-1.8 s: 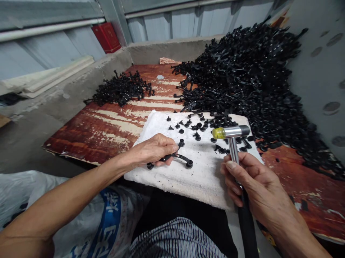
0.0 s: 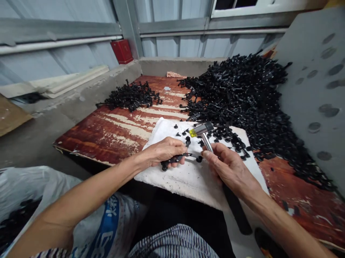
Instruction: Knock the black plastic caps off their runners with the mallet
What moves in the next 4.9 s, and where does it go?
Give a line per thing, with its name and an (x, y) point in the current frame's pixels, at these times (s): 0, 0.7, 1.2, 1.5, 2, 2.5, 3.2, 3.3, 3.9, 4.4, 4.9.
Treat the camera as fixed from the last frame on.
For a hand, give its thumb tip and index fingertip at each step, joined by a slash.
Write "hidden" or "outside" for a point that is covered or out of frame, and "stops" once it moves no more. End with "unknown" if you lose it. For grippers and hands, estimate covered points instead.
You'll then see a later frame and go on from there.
yellow-tipped mallet: (217, 168) (219, 167) (217, 165) (219, 157) (225, 153) (227, 154) (230, 167) (229, 168) (226, 168) (223, 164) (222, 163)
black plastic runner with caps: (182, 156) (190, 153) (190, 152) (171, 131) hidden hidden hidden hidden hidden hidden hidden
black plastic runner with caps: hidden hidden hidden hidden hidden hidden (209, 155) (208, 158) (186, 147) (174, 136) (168, 135)
left hand: (189, 149)/(186, 156) (202, 145)/(193, 152) (203, 144)/(193, 152) (181, 125)/(174, 131) (170, 109)/(171, 108) (185, 112)/(189, 111) (200, 159)/(205, 160) (197, 160)/(207, 163) (191, 142)/(186, 151) (178, 132)/(173, 139) (171, 130)/(169, 137)
right hand: (201, 151)/(203, 155) (205, 150)/(209, 157) (205, 151)/(207, 157) (211, 148)/(207, 154) (218, 143)/(215, 150) (221, 143)/(217, 150) (227, 143)/(223, 148) (220, 147)/(222, 149) (216, 150)/(216, 152) stops

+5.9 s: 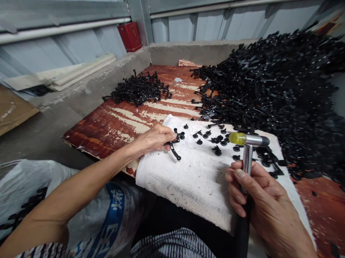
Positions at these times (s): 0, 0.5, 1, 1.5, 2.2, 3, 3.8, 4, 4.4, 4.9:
yellow-tipped mallet: (245, 186) (232, 183) (204, 148) (213, 141) (211, 157) (222, 181) (236, 192) (235, 192) (236, 192) (238, 165)
black plastic runner with caps: (174, 142) (172, 142) (172, 142) (171, 142) (176, 145) (178, 145) (185, 142) stops
left hand: (175, 136)/(173, 143) (174, 137)/(167, 142) (173, 137)/(166, 141) (172, 138)/(165, 141) (174, 142)/(174, 148) (181, 141)/(180, 145) (185, 137)/(184, 141) stops
right hand: (235, 169)/(234, 167) (221, 166)/(213, 156) (205, 150)/(191, 129) (208, 142)/(196, 116) (190, 136)/(194, 137) (205, 150)/(209, 157) (225, 165)/(227, 172) (225, 165)/(226, 172) (224, 165)/(226, 172) (233, 163)/(224, 136)

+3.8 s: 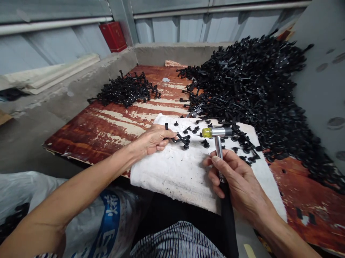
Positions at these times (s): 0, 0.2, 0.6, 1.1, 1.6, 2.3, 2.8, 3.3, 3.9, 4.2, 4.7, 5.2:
yellow-tipped mallet: (222, 177) (222, 177) (222, 177) (223, 153) (225, 163) (227, 178) (225, 176) (224, 176) (224, 176) (224, 176) (218, 142) (203, 138)
left hand: (176, 134)/(175, 138) (176, 135)/(175, 137) (177, 135)/(175, 136) (178, 134)/(175, 135) (177, 136)/(175, 136) (183, 135)/(178, 139) (184, 135)/(178, 139) (184, 134)/(178, 139) (184, 134)/(179, 139) (184, 134)/(178, 139) (181, 135)/(177, 140) (180, 134)/(174, 139)
right hand: (212, 155)/(214, 161) (212, 155)/(214, 161) (211, 155)/(213, 161) (218, 153)/(210, 129) unknown

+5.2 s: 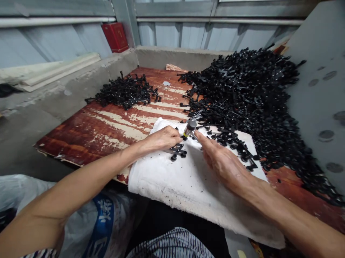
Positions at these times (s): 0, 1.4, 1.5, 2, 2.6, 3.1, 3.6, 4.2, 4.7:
yellow-tipped mallet: (205, 146) (203, 166) (204, 165) (205, 163) (204, 165) (198, 131) (220, 135) (257, 142) (261, 145)
black plastic runner with caps: (177, 146) (169, 137) (169, 135) (171, 134) (170, 135) (170, 135) (167, 135) hidden hidden
left hand: (180, 141)/(174, 146) (173, 130)/(171, 136) (172, 128)/(170, 134) (173, 129)/(169, 135) (173, 130)/(166, 134) (174, 129)/(166, 134) (171, 130)/(165, 135) (146, 87)/(139, 79) (224, 126)/(224, 129)
right hand: (211, 151)/(195, 131) (194, 141)/(193, 143) (195, 141)/(193, 142) (196, 141)/(194, 143) (196, 144)/(194, 144) (196, 134)/(183, 115) unknown

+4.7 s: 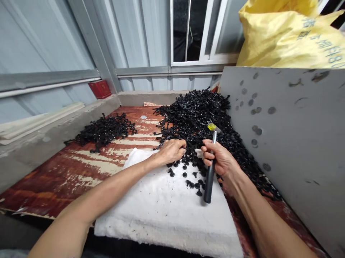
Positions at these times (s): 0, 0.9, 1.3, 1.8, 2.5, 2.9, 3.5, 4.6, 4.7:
yellow-tipped mallet: (212, 159) (199, 173) (197, 175) (192, 182) (195, 177) (195, 177) (194, 177) (188, 181) (192, 179)
black plastic runner with caps: hidden (172, 159) (178, 161) (179, 177) (161, 183) stops
left hand: (183, 149)/(184, 151) (178, 168)/(174, 163) (172, 163)/(171, 166) (184, 175)/(184, 180) (168, 178)/(160, 183) (168, 177)/(161, 182) (167, 177)/(162, 182) (164, 178)/(159, 184) (164, 178)/(160, 184)
right hand: (206, 139)/(201, 138) (186, 151)/(193, 154) (183, 155)/(191, 158) (178, 159)/(184, 163) (181, 154)/(185, 159) (182, 154)/(183, 159) (181, 155)/(183, 160) (200, 186)/(182, 165) (200, 186)/(182, 167)

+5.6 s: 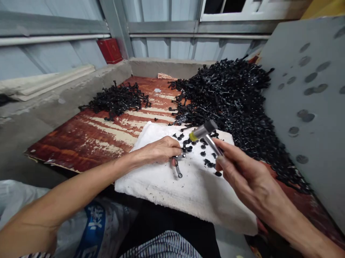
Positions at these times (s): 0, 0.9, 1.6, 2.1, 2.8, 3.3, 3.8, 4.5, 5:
yellow-tipped mallet: (222, 158) (199, 166) (212, 157) (219, 158) (216, 154) (208, 150) (213, 153) (219, 156) (219, 156)
black plastic runner with caps: (176, 158) (176, 162) (170, 146) (176, 144) (177, 143) (177, 142) (177, 143) (175, 146) (175, 146)
left hand: (182, 156)/(178, 160) (178, 155)/(178, 156) (172, 142)/(170, 143) (177, 141)/(177, 142) (178, 140)/(178, 140) (179, 141)/(177, 138) (179, 142)/(177, 140) (178, 139)/(174, 145) (178, 139)/(174, 145)
right hand: (217, 159)/(206, 146) (186, 149)/(189, 156) (207, 153)/(200, 152) (211, 154)/(205, 150) (213, 153)/(204, 138) (213, 155)/(200, 135) unknown

